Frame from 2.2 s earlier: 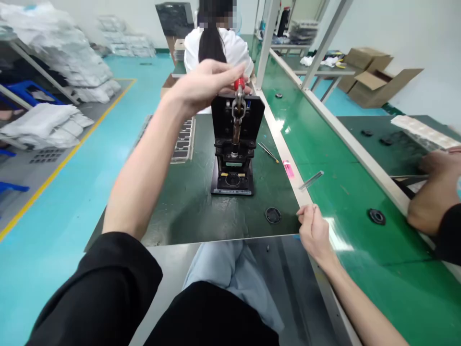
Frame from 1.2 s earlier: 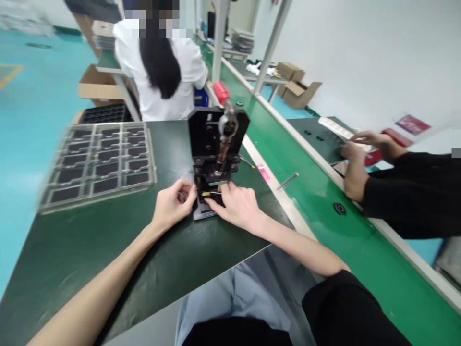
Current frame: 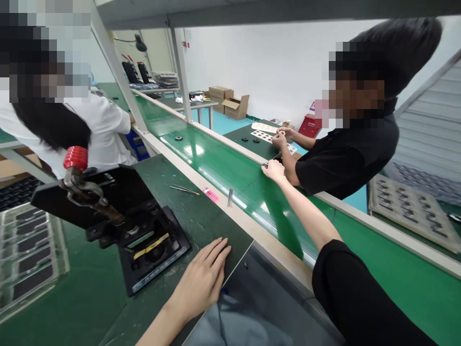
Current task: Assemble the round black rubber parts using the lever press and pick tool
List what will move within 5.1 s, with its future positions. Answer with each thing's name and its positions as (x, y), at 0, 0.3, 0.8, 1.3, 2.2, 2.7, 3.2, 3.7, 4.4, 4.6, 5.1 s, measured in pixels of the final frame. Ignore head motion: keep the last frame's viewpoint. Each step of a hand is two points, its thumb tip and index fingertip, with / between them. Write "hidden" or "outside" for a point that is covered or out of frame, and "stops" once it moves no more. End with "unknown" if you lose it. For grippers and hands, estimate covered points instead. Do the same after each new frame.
thin metal pick tool: hidden hidden hidden (186, 229) (166, 239) (170, 236) (165, 234) (163, 232) (162, 234) (162, 230) (160, 235)
round black rubber part: hidden hidden hidden hidden (193, 300) (189, 298) (180, 299) (188, 299) (183, 299) stops
left hand: (222, 265)/(232, 248) (217, 259)/(226, 245) (219, 270)/(226, 255) (194, 314)/(207, 289) (197, 319)/(197, 283) (195, 316)/(190, 279) (185, 307)/(190, 276) (184, 306)/(200, 289) (194, 304)/(191, 279) (194, 307)/(190, 284) unknown
right hand: (262, 167)/(268, 167) (266, 164)/(270, 165) (262, 177)/(256, 181) (177, 235)/(176, 234) (153, 253)/(155, 255) (154, 252)/(158, 254) (153, 247)/(159, 253) (153, 245)/(158, 250) (152, 245)/(158, 249) (152, 246)/(156, 249) (149, 245)/(151, 248)

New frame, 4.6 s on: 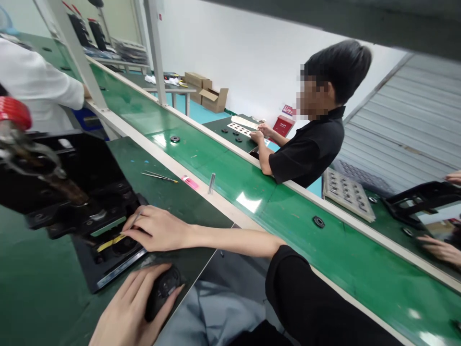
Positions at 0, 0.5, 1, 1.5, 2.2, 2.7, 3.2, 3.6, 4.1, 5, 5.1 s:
thin metal pick tool: (135, 220) (131, 226) (136, 228) (190, 232) (188, 250) (173, 267) (166, 268) (217, 224) (187, 279) (192, 240) (183, 249)
right hand: (123, 239)/(128, 242) (118, 238)/(120, 241) (121, 238)/(122, 243) (170, 247)/(177, 248) (171, 270)/(187, 277) (163, 274)/(170, 274) (159, 279)/(168, 273) (186, 244)/(191, 252) (189, 263)/(183, 263) (181, 252)/(182, 258) (175, 261)/(177, 265)

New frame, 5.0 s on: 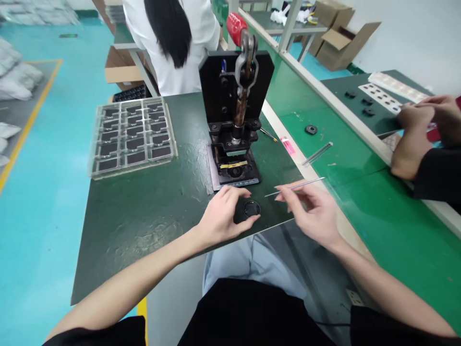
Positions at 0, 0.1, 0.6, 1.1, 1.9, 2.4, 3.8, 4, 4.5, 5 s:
thin metal pick tool: (294, 187) (278, 191) (265, 194) (253, 198) (382, 178) (350, 154) (269, 192) (267, 195) (265, 189) (288, 193)
left hand: (258, 218)/(251, 202) (256, 220)/(249, 199) (255, 219)/(250, 197) (250, 213)/(246, 197) (254, 216)/(243, 199) (251, 213)/(244, 197) (254, 222)/(246, 199) (255, 222)/(245, 199) (257, 222)/(241, 199) (257, 222)/(245, 198)
right hand: (282, 192)/(277, 197) (270, 195)/(267, 200) (258, 199)/(257, 205) (248, 200)/(253, 207) (370, 152)/(357, 153) (346, 142)/(336, 143) (251, 200)/(254, 207) (250, 201)/(253, 209) (247, 197)/(256, 206) (264, 198)/(268, 199)

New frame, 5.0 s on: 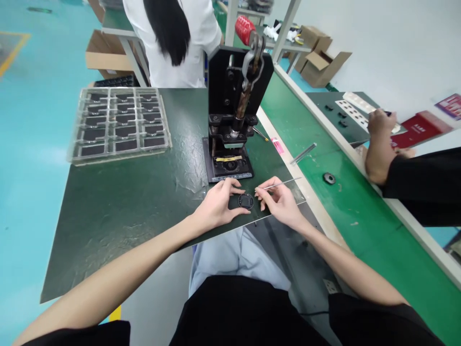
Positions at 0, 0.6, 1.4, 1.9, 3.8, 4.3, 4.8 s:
red-handled press lever: (245, 29) (245, 29) (245, 29) (245, 29) (245, 24) (237, 124) (245, 32)
thin metal pick tool: (279, 185) (266, 183) (263, 189) (324, 176) (296, 203) (300, 199) (239, 178)
round black rubber part: (246, 201) (244, 202) (245, 201) (247, 201) (239, 163) (239, 163) (233, 166)
left hand: (249, 214)/(239, 190) (249, 215)/(243, 193) (248, 211)/(242, 193) (250, 212)/(241, 194) outside/(252, 27) (244, 97)/(236, 118) (214, 29)/(223, 38)
right hand: (258, 189)/(260, 192) (250, 189)/(255, 194) (249, 194)/(253, 199) (301, 171)/(295, 175) (278, 196)/(288, 197) (285, 188)/(288, 193) (224, 168)/(233, 167)

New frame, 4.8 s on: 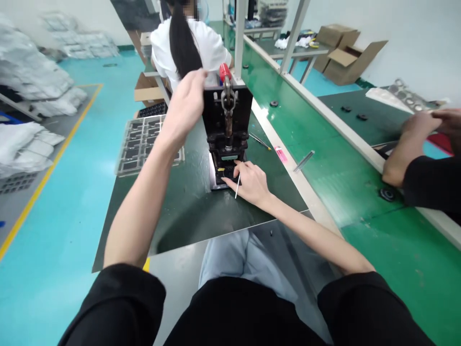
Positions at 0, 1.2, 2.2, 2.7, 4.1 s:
thin metal pick tool: (238, 185) (361, 147) (238, 168) (242, 164) (254, 177)
round black rubber part: (230, 175) (364, 144) (301, 146) hidden hidden
round black rubber part: hidden (263, 195) (239, 206) (239, 205) (233, 205)
left hand: (203, 75)/(210, 79) (260, 205)/(263, 189) (242, 212)/(247, 200) (241, 214)/(248, 199) (245, 216)/(239, 199)
right hand: (224, 177)/(233, 175) (353, 136)/(360, 142) (226, 168)/(228, 172) (225, 167)/(228, 169) (241, 180)/(247, 185)

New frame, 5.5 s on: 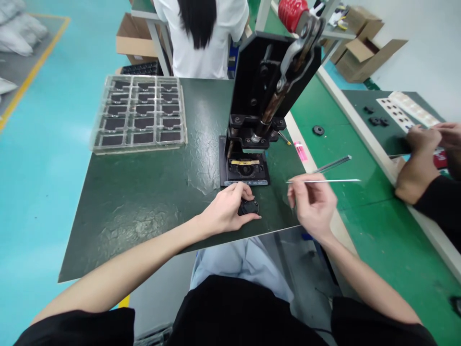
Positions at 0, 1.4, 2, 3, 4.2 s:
thin metal pick tool: (323, 181) (279, 200) (274, 202) (296, 197) (361, 196)
round black rubber part: (251, 207) (251, 207) (250, 208) (250, 210) (245, 170)
round black rubber part: (318, 131) (318, 131) (318, 131) (318, 131) (342, 191)
left hand: (259, 219)/(249, 199) (258, 219)/(253, 200) (257, 219)/(252, 200) (257, 216)/(250, 202) (252, 174)/(244, 162)
right hand: (291, 186)/(285, 188) (277, 200)/(275, 202) (272, 204)/(270, 205) (286, 200)/(284, 206) (333, 191)/(335, 186)

